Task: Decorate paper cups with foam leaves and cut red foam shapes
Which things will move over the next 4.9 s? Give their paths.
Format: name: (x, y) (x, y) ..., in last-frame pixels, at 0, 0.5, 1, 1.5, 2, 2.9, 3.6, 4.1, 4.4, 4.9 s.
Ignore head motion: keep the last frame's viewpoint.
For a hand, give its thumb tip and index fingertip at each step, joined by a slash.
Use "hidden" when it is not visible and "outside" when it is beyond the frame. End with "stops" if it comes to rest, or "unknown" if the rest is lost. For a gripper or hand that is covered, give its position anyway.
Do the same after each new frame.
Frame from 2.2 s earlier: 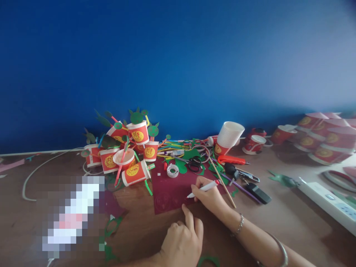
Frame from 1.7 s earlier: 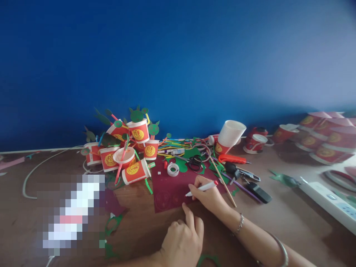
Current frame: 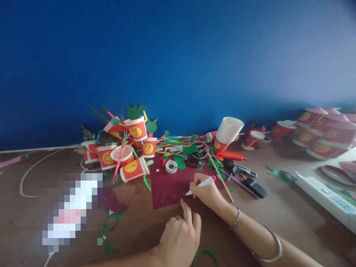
white marker pen with red end: (201, 185) (202, 184) (201, 184) (201, 184) (200, 184) (208, 177) (201, 184) (215, 173) (217, 172) (214, 172)
right hand: (191, 186)/(196, 189) (191, 184)/(196, 189) (190, 182)/(196, 188) (190, 183)/(195, 188) (189, 183)/(195, 188) (197, 171)/(203, 178) (189, 183)/(195, 189) (203, 165)/(209, 176) (206, 163)/(211, 173) (203, 164)/(207, 173)

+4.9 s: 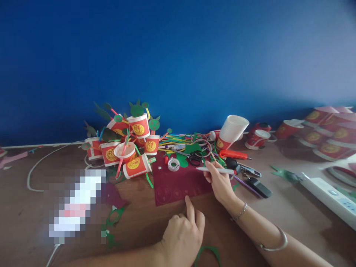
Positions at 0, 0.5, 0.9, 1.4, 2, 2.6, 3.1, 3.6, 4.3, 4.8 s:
white marker pen with red end: (216, 171) (218, 170) (214, 173) (208, 178) (214, 172) (212, 169) (212, 170) (212, 165) (202, 170) (198, 175)
red marker cap: (166, 159) (166, 159) (166, 159) (166, 159) (166, 159) (166, 159) (175, 163) (184, 166) (181, 171) hidden
left hand: (195, 223)/(194, 212) (194, 222)/(193, 213) (192, 221)/(193, 213) (189, 221)/(192, 212) (191, 222)/(193, 212) (181, 203)/(188, 198) (164, 165)/(170, 164) (183, 166)/(185, 164) (181, 163)/(185, 175) (181, 175)/(185, 185)
right hand: (206, 162)/(210, 172) (209, 161)/(212, 173) (203, 166)/(208, 174) (201, 177)/(207, 181) (205, 164)/(212, 174) (212, 160)/(206, 169) (211, 161)/(206, 170) (212, 155)/(210, 165) (198, 159)/(197, 171) (191, 166)/(194, 176)

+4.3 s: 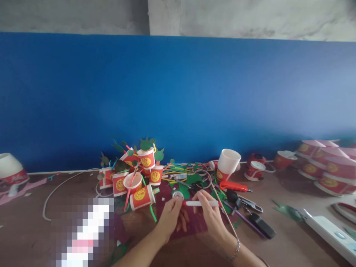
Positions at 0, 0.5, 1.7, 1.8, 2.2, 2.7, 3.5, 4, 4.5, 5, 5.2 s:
white marker pen with red end: (202, 203) (200, 209) (173, 188) stops
red marker cap: (183, 203) hidden (163, 182) stops
black-handled scissors: (195, 189) (195, 189) (195, 189) (195, 189) (194, 189) (221, 221) (219, 248) (216, 244) (222, 241) (225, 226) (221, 220)
large dark red foam sheet: (190, 220) (190, 220) (190, 220) (190, 220) (190, 220) (190, 220) (190, 220) (190, 220) (190, 220) (185, 214) (185, 214)
left hand: (183, 196)/(186, 208) (182, 208)/(187, 219) (198, 237)/(200, 228) (195, 233)/(196, 232) (197, 247)/(198, 237) (192, 232)/(192, 226) (194, 230)/(194, 232) (194, 228)/(194, 232) (193, 228)/(194, 233) (194, 238)/(198, 228) (196, 238)/(199, 229)
right hand: (197, 192)/(197, 205) (192, 199)/(195, 210) (224, 180)/(222, 182) (225, 184)/(221, 185) (199, 194)/(192, 188) (219, 215)/(215, 221) (216, 242)/(215, 257) (213, 238)/(210, 249) (216, 235)/(225, 259) (221, 226)/(222, 236) (219, 221)/(219, 230)

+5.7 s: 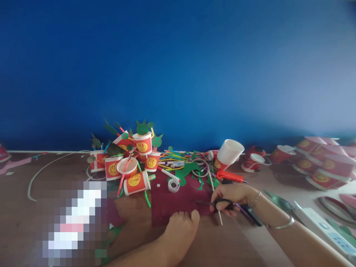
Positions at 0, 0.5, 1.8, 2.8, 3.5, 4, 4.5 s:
black-handled scissors: (217, 204) (213, 198) (207, 195) (201, 194) (199, 194) (201, 201) (199, 197)
large dark red foam sheet: (179, 201) (178, 201) (177, 200) (174, 200) (166, 199) stops
right hand: (216, 209)/(212, 212) (216, 201)/(209, 206) (209, 201)/(203, 203) (202, 201)/(196, 203) (198, 203)/(196, 204) (196, 208)/(197, 210) (191, 207)/(185, 207)

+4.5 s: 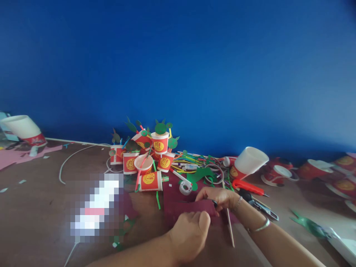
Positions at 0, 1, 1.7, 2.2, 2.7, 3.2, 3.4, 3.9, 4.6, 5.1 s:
black-handled scissors: (214, 204) (188, 197) (213, 182) (224, 183) (207, 198) (206, 201) stops
large dark red foam sheet: (179, 200) (182, 206) (204, 210) stops
dark red foam strip with drawn circles: (197, 208) (197, 211) (189, 204) (193, 179) (177, 179) (180, 181) (180, 180) (180, 181) stops
left hand: (198, 229)/(208, 228) (201, 231)/(206, 231) (197, 212)/(203, 219) (213, 202)/(208, 208) (196, 184)/(191, 199) (199, 187)/(196, 201) (199, 187)/(197, 201) (200, 187)/(201, 201) (201, 187)/(203, 198) (201, 187)/(201, 197)
right hand: (205, 214)/(198, 212) (194, 205)/(186, 206) (217, 184)/(203, 182) (216, 185)/(217, 177) (198, 198)/(198, 201) (197, 201)/(196, 199) (197, 200)/(196, 200) (198, 200)/(196, 201) stops

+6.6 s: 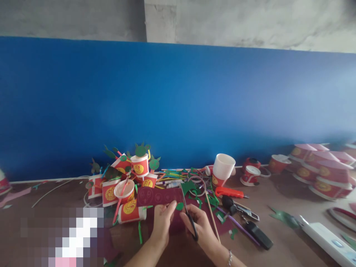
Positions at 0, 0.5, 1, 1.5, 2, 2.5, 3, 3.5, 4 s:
black-handled scissors: (188, 214) (187, 215) (188, 214) (187, 213) (187, 214) (199, 204) (196, 207) (185, 216) (186, 217)
dark red foam strip with drawn circles: (160, 196) (160, 192) (161, 193) (161, 192) (160, 189) (180, 192) (186, 184) (181, 182) (182, 183)
left hand: (177, 200)/(169, 219) (173, 199)/(168, 213) (175, 200)/(169, 214) (175, 199)/(169, 213) (172, 198)/(168, 211) (189, 211)/(190, 212) (180, 200)/(177, 207) (174, 197)/(170, 205) (174, 199)/(170, 206)
right hand: (178, 216)/(184, 220) (178, 216)/(182, 220) (178, 217)/(183, 217) (178, 216)/(184, 219) (178, 216)/(184, 219) (191, 202)/(193, 207) (188, 204)/(190, 210) (177, 220)/(180, 224) (179, 222)/(181, 225)

